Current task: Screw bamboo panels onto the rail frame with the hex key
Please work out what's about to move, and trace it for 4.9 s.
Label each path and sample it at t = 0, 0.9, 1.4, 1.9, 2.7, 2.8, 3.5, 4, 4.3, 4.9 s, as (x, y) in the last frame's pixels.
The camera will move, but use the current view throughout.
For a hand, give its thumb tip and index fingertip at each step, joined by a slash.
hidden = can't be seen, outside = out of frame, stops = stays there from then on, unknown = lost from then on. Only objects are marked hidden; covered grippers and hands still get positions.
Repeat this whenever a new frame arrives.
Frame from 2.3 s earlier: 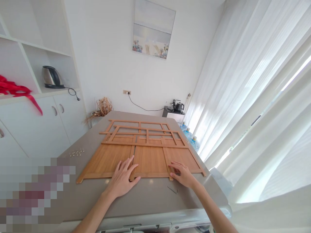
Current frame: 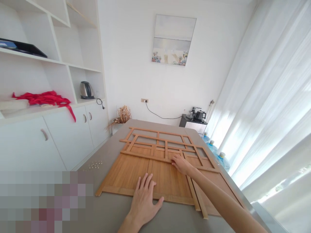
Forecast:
bamboo rail frame: (166, 150) (194, 160) (254, 180) (289, 201) (293, 212) (288, 212) outside outside outside outside
left hand: (161, 199)/(156, 186) (217, 222)/(206, 195) (211, 218)/(200, 189) (160, 200)/(159, 182) (204, 217)/(203, 202) (206, 213)/(205, 203) outside outside outside outside
right hand: (171, 165)/(171, 161) (206, 164)/(204, 167) (276, 193)/(276, 197) outside outside outside (231, 221)/(208, 190) outside/(190, 210) outside/(191, 229) outside

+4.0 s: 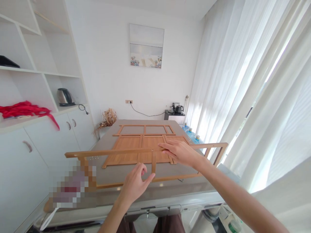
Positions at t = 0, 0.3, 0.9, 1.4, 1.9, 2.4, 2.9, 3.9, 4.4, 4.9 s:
bamboo rail frame: (154, 164) (154, 172) (155, 171) (155, 171) (155, 166) (155, 170) (160, 169) stops
bamboo panel: (153, 145) (153, 145) (153, 145) (153, 145) (153, 145) (153, 145) (153, 145) (156, 146) (156, 147) (160, 144)
metal hex key: (180, 180) (180, 180) (180, 180) (177, 177) (179, 170) (175, 177) (166, 169) hidden hidden hidden
left hand: (152, 173)/(147, 173) (164, 181)/(165, 181) (161, 172)/(161, 185) (161, 171)/(159, 183) (161, 168)/(159, 181) (161, 170)/(159, 181) (167, 173)/(166, 181) (159, 159)/(160, 161) (162, 161)/(166, 162) (165, 158)/(169, 155)
right hand: (164, 151)/(159, 146) (165, 159)/(160, 154) (186, 174)/(182, 169) (179, 175)/(179, 178) (182, 172)/(177, 169) (178, 175)/(174, 177) (160, 172)/(162, 165) (159, 176)/(160, 179) stops

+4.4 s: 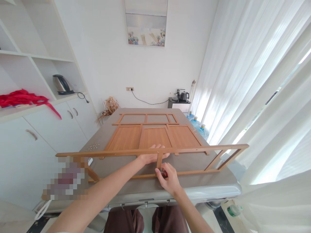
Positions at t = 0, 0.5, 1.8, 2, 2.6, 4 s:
bamboo rail frame: (159, 163) (159, 164) (160, 168) (159, 169) (160, 162) (158, 163)
left hand: (162, 154)/(166, 155) (165, 151)/(170, 148) (158, 148)/(156, 149) (158, 148)/(155, 149) (158, 150)/(155, 150) (155, 151)/(156, 152)
right hand: (158, 170)/(159, 172) (158, 171)/(159, 174) (158, 172)/(161, 178) (158, 172)/(160, 176) (157, 167)/(159, 171) (164, 143)/(156, 141)

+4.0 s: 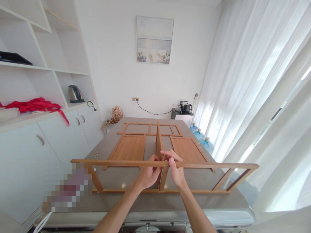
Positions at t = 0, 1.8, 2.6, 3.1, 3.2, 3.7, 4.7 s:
bamboo rail frame: (164, 177) (163, 172) (161, 171) (163, 174) (163, 175) (164, 177) (165, 177)
metal hex key: hidden hidden hidden (160, 175) (160, 175) (163, 175) (167, 176)
small brass screw: hidden hidden hidden (128, 137) (144, 160) (162, 173) (165, 163)
left hand: (160, 164)/(160, 165) (104, 151)/(103, 148) (107, 150)/(105, 149) (124, 138)/(122, 140) (137, 157)/(136, 159) (159, 175)/(156, 176) (163, 179)/(164, 178)
right hand: (170, 157)/(161, 154) (173, 161)/(170, 161) (170, 159)/(166, 160) (168, 156)/(161, 157) stops

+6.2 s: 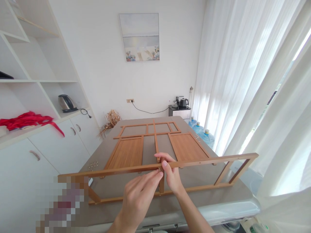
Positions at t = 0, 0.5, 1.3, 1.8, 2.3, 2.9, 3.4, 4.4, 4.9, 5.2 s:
left hand: (155, 181)/(162, 175) (155, 175)/(161, 171) (157, 169)/(158, 165) (157, 169)/(155, 168) (157, 169)/(157, 166) (157, 167)/(156, 164) (155, 167)/(160, 160) (157, 168)/(160, 156) (158, 168)/(160, 157) (159, 169)/(160, 160)
right hand: (163, 161)/(156, 158) (163, 161)/(156, 158) (163, 161)/(157, 158) (163, 161)/(156, 157) (163, 160)/(156, 159) (163, 163)/(156, 157) (156, 174)/(158, 158) unknown

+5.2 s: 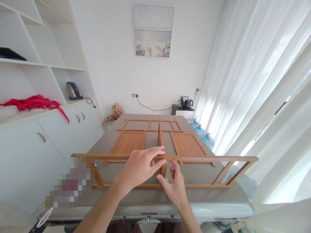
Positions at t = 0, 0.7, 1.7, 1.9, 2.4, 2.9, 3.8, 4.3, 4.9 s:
right hand: (162, 171)/(169, 162) (159, 169)/(163, 177) (161, 175)/(161, 178) (160, 173)/(161, 177) (159, 176)/(159, 173) (158, 177)/(163, 171) (159, 175)/(161, 175) (161, 175)/(160, 178) (163, 178)/(165, 177)

